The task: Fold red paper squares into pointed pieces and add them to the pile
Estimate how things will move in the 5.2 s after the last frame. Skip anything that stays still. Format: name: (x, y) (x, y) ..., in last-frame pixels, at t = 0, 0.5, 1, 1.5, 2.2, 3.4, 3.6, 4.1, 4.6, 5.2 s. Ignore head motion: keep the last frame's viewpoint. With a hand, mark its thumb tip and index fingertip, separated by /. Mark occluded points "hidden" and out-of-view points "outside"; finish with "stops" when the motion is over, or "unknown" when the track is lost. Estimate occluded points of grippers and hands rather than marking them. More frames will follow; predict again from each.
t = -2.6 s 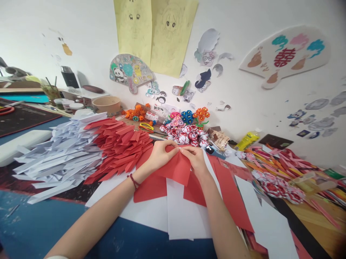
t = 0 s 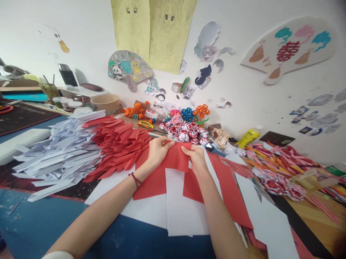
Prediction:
red paper piece with creases: (183, 157) (183, 156) (187, 152) (187, 144) (190, 142) (180, 148) (181, 148) (181, 145) (179, 149) (176, 151)
red paper rectangle: (171, 155) (171, 154) (174, 146) (174, 140) (169, 134) (181, 160) stops
left hand: (174, 142)/(173, 143) (173, 141)/(172, 142) (177, 143)/(176, 142) (174, 141)/(170, 145) (170, 136)/(168, 140) (170, 149)/(177, 141) (172, 151)/(181, 142) (177, 148)/(178, 146) (178, 150)/(177, 148) (177, 141)/(176, 142)
right hand: (181, 147)/(181, 145) (183, 146)/(183, 145) (188, 142)/(187, 141) (186, 145)/(184, 144) (187, 145)/(189, 149) (179, 145)/(178, 150) (182, 143)/(179, 148) (183, 144)/(181, 146) (182, 145)/(178, 145) (179, 147)/(175, 147)

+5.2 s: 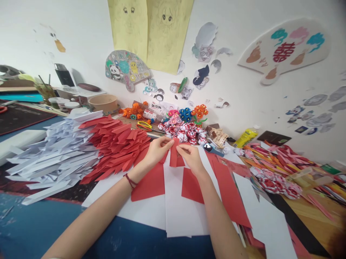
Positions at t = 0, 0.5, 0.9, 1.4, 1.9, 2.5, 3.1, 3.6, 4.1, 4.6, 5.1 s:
red paper piece with creases: (174, 152) (172, 152) (173, 153) (174, 157) (173, 158) (174, 162) (174, 158) (178, 152) (187, 147) (181, 150) (174, 159)
left hand: (175, 142)/(174, 143) (174, 142)/(174, 143) (173, 141)/(173, 144) (177, 145)/(176, 149) (176, 144)/(174, 149) (177, 146)/(174, 150) (179, 146)/(174, 152) (182, 150)/(177, 153) (184, 154)/(180, 156) (179, 149)/(178, 153) (176, 149)/(176, 153)
right hand: (177, 147)/(173, 147) (176, 148)/(172, 148) (176, 148)/(172, 148) (179, 146)/(178, 145) (179, 146)/(178, 147) (179, 148)/(180, 153) (182, 145)/(182, 149) (187, 142)/(187, 146) (196, 139)/(196, 142) (191, 141)/(190, 143) (179, 146)/(179, 147)

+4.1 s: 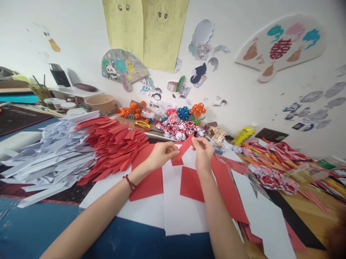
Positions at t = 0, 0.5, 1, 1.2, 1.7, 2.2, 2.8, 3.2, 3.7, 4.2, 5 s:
red paper piece with creases: (185, 146) (179, 149) (172, 158) (173, 158) (189, 147) (182, 146) (180, 142) (176, 148) stops
left hand: (182, 152)/(177, 154) (176, 148)/(175, 152) (174, 148)/(173, 152) (173, 148)/(173, 152) (172, 154)/(173, 156) (177, 149)/(176, 149) (180, 151)/(180, 148) (173, 146)/(170, 153) (168, 141)/(169, 142) (168, 143)/(169, 143) (174, 141)/(171, 143)
right hand: (194, 138)/(193, 140) (188, 139)/(187, 142) (177, 145)/(177, 146) (178, 145)/(179, 147) (202, 138)/(203, 143) (188, 139)/(189, 142) (181, 141)/(178, 139) (179, 144)/(176, 142) (173, 150)/(172, 141) (173, 149)/(170, 142) (174, 148)/(171, 147)

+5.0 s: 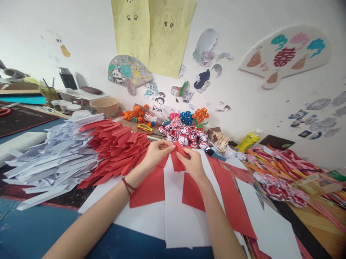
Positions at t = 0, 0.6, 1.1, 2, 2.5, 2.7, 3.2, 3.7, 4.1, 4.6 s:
right hand: (177, 153)/(174, 152) (177, 152)/(176, 155) (178, 152)/(176, 153) (179, 151)/(177, 153) (178, 153)/(177, 155) (178, 153)/(177, 156) (179, 151)/(178, 154) (178, 152)/(176, 152) (179, 153)/(177, 156) (179, 151)/(179, 157)

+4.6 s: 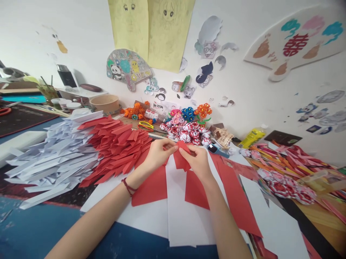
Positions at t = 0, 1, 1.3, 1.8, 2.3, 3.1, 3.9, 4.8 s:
red paper piece with creases: (184, 154) (183, 153) (183, 153) (184, 154) (184, 153) (187, 152) (186, 154) (182, 136)
right hand: (182, 149)/(181, 154) (181, 150)/(181, 154) (181, 150)/(183, 156) (181, 150)/(181, 154) (182, 150)/(183, 156) (184, 147)/(182, 148) (181, 152)/(187, 160) (183, 145)/(183, 149)

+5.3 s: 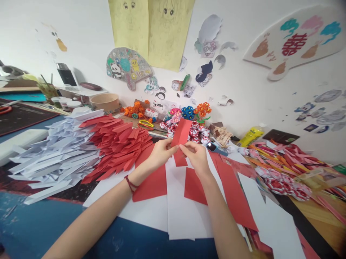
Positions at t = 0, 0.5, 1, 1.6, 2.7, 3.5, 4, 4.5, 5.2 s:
right hand: (182, 145)/(182, 148) (189, 141)/(187, 142) (186, 144)/(186, 150) (183, 146)/(183, 150) (181, 148)/(179, 147) (182, 147)/(182, 151) stops

